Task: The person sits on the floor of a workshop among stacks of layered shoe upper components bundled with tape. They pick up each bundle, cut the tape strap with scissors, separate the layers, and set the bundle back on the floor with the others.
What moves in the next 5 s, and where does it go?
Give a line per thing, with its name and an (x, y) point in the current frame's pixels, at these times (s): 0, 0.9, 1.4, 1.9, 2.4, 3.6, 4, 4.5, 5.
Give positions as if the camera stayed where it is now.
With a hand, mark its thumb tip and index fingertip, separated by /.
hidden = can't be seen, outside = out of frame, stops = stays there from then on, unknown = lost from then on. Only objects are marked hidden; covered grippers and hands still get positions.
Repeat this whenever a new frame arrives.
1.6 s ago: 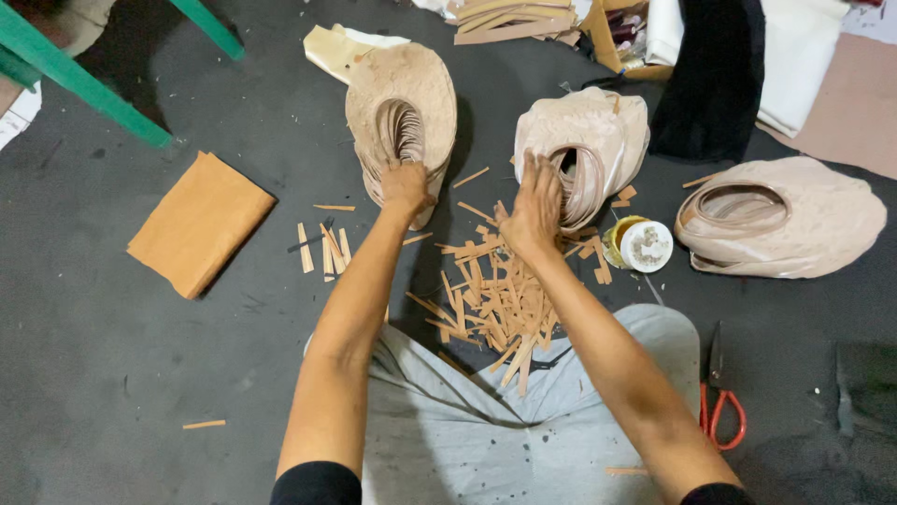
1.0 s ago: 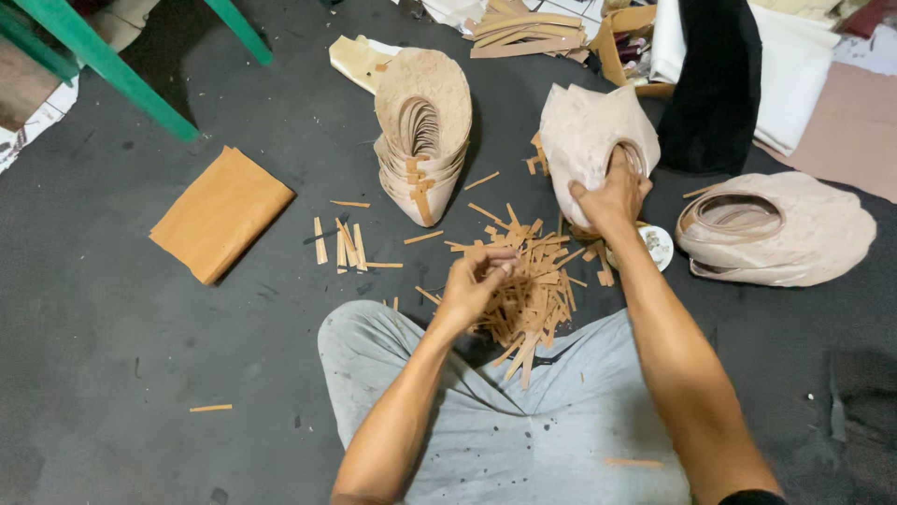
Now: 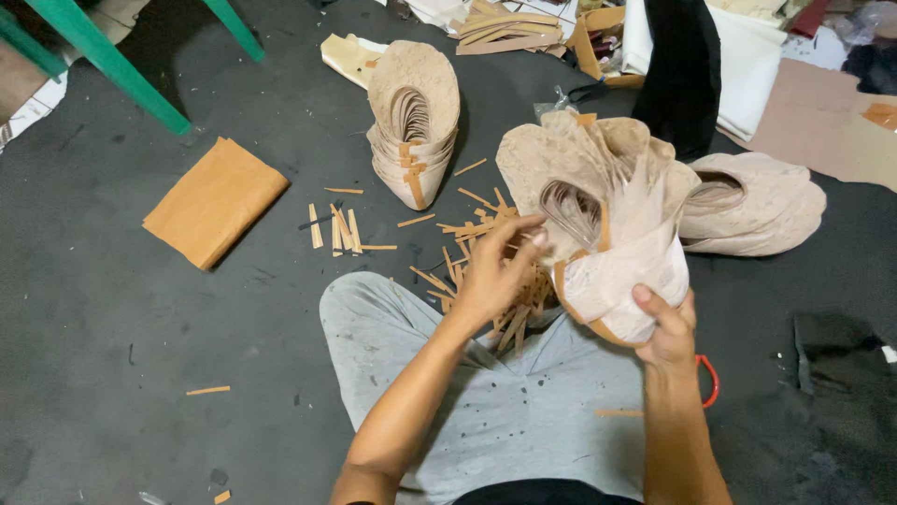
stack of beige shoe uppers: (603, 224) (598, 230) (595, 250) (604, 243) (573, 237) (497, 199) (482, 199) (516, 196) (498, 198)
left hand: (540, 244)/(541, 224) (573, 253)/(576, 249) (511, 231)/(516, 203) (486, 245)/(492, 228) (507, 215)/(545, 204) (448, 212)/(486, 188) (450, 217)/(478, 194) (436, 213)/(462, 189) (468, 225)/(494, 202)
right hand: (639, 291)/(645, 251) (670, 321)/(649, 268) (645, 339)/(644, 283) (660, 321)/(658, 273) (630, 263)/(624, 226) (544, 278)/(552, 238) (508, 272)/(531, 233) (634, 207)/(645, 203) (550, 251)/(560, 237)

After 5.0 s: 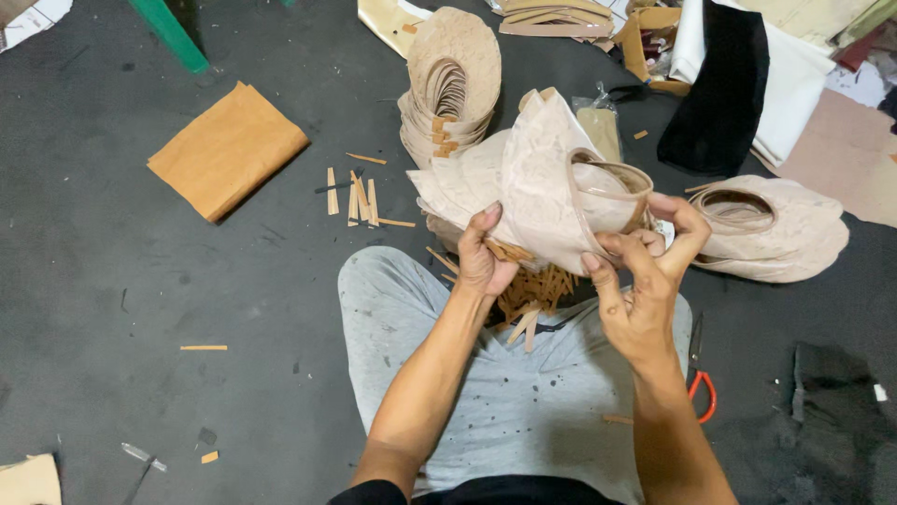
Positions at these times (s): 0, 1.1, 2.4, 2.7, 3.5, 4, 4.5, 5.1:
stack of beige shoe uppers: (533, 189) (560, 209) (545, 238) (528, 228) (544, 249) (524, 252) (503, 208) (527, 225)
left hand: (493, 212)/(522, 192) (485, 206)/(513, 184) (519, 231)/(551, 197) (491, 215)/(523, 178) (485, 217)/(505, 167) (483, 215)/(495, 165) (495, 219)/(514, 202) (517, 230)/(533, 219)
right hand: (587, 251)/(599, 238) (673, 213)/(665, 187) (715, 134)/(698, 131) (809, 202)/(812, 171) (672, 328)/(678, 290) (601, 327)/(581, 296) (752, 270)/(748, 216) (775, 57)/(768, 36)

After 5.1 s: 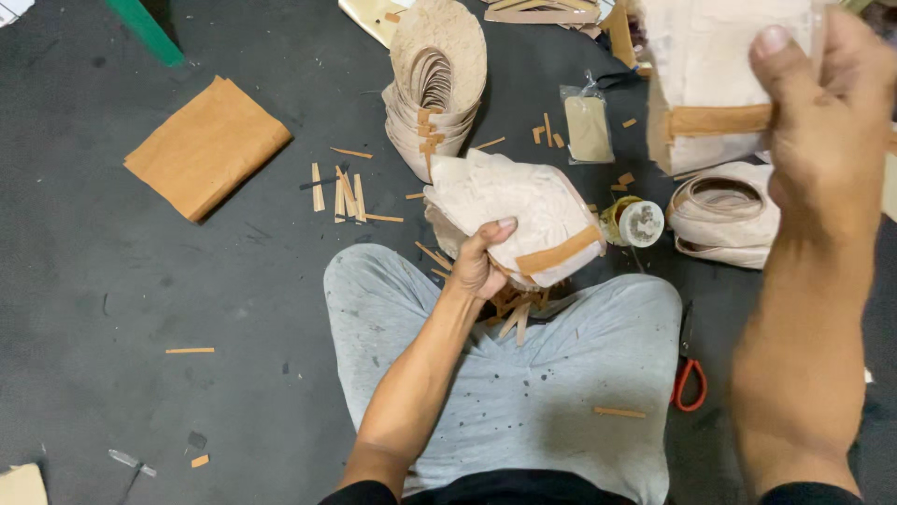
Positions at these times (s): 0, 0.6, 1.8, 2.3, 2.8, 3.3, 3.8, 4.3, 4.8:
stack of beige shoe uppers: (516, 217) (516, 187) (507, 195) (542, 185) (549, 184) (504, 201) (475, 196) (542, 195) (517, 203)
left hand: (506, 223)/(523, 211) (516, 226)/(517, 195) (498, 217)/(512, 195) (494, 212)/(515, 187) (482, 207)/(504, 183) (479, 211)/(494, 198) (472, 208)/(486, 193) (469, 203)/(492, 185) (505, 220)/(527, 198)
right hand: (762, 42)/(755, 19) (580, 192)/(600, 183) (551, 228)/(574, 197) (600, 218)/(610, 175) (625, 175)/(634, 157) (730, 169)/(754, 158) (722, 188)/(745, 175) (631, 196)/(644, 183) (570, 201)/(593, 186)

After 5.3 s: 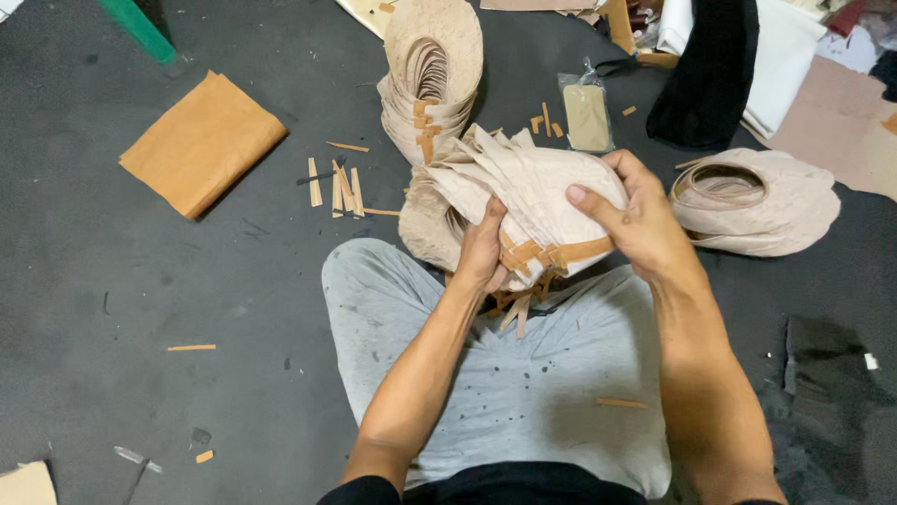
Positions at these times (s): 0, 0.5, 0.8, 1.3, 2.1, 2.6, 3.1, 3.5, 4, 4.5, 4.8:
stack of beige shoe uppers: (519, 203) (536, 186) (525, 194) (559, 192) (574, 168) (564, 44) (525, 90) stops
stack of beige shoe uppers: (754, 202) (754, 202) (754, 202) (754, 202) (754, 202) (754, 202) (754, 202) (770, 196) (768, 205) (759, 201) (669, 238)
left hand: (497, 196)/(520, 190) (506, 192)/(528, 194) (541, 226)/(538, 197) (526, 206)/(523, 202) (595, 279)/(580, 229) (522, 139)/(542, 116) (512, 157)/(516, 117) (533, 278)/(534, 249) (517, 271)/(523, 250) (628, 248)/(632, 202) (602, 286)/(608, 254)
right hand: (571, 195)/(584, 178) (619, 189)/(626, 183) (601, 210)/(611, 195) (595, 232)/(616, 208) (630, 253)/(627, 231) (575, 241)/(582, 230) (556, 245)/(560, 237) (640, 191)/(685, 158) (736, 232)/(791, 189) (676, 294)/(719, 249) (675, 279)/(699, 245)

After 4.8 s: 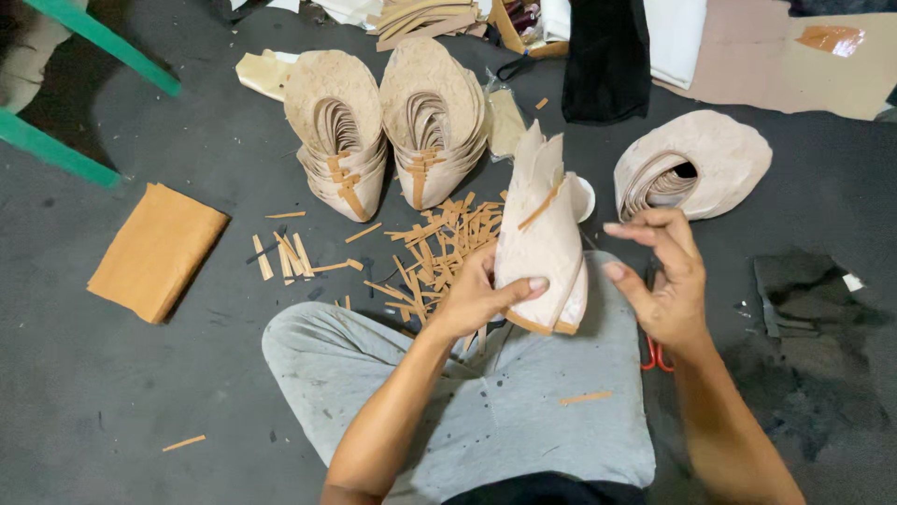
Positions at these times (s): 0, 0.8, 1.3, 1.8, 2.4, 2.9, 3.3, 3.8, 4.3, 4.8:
stack of beige shoe uppers: (544, 238) (575, 340) (574, 338) (610, 148) (542, 191) (615, 236) (696, 197) (614, 320) (608, 310) (652, 106)
left hand: (540, 286)/(542, 252) (555, 421)/(579, 398) (490, 357)/(485, 328) (497, 296)/(524, 229) (520, 310)/(480, 242) (569, 353)/(517, 247) (485, 302)/(482, 282) (529, 359)/(521, 329) (526, 372)/(529, 338) (431, 239)/(428, 219)
right hand: (601, 263)/(612, 224) (593, 228)/(660, 175) (639, 210)/(683, 185) (655, 288)/(624, 214) (518, 352)/(527, 281) (545, 363)/(541, 311) (608, 290)/(644, 276) (544, 374)/(559, 346) (542, 420)/(563, 349) (588, 187)/(616, 164)

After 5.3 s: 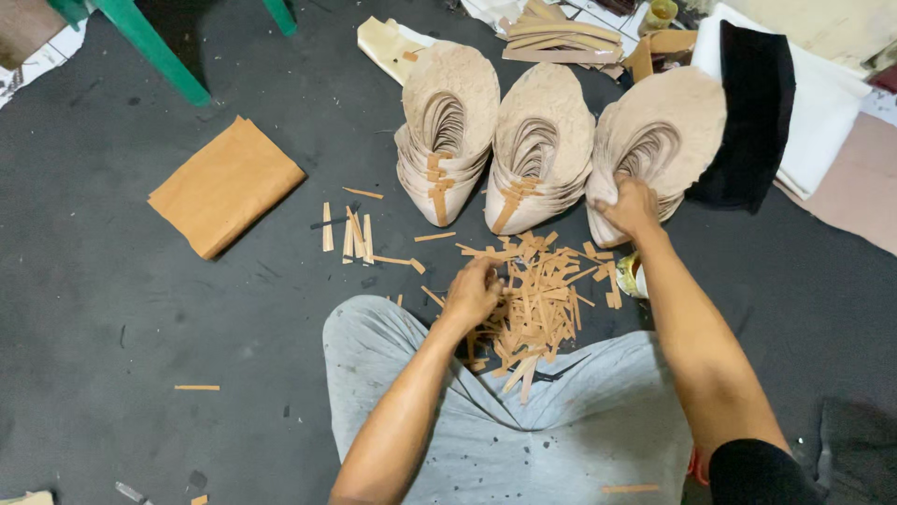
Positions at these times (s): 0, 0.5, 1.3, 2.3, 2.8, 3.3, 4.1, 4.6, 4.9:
left hand: (498, 281)/(496, 264) (505, 285)/(505, 270) (495, 290)/(492, 275) (493, 288)/(487, 275) (489, 275)/(489, 262) (325, 428)/(312, 410) (244, 360)/(226, 348) (170, 254)/(122, 260) (200, 252)/(156, 265)
right hand: (587, 199)/(612, 168) (555, 309)/(552, 297) (546, 299)/(547, 290) (543, 291)/(545, 284) (542, 285)/(542, 275) (488, 271)/(482, 262) (451, 226)/(445, 215) (366, 183)/(359, 184) (281, 123)/(271, 124)

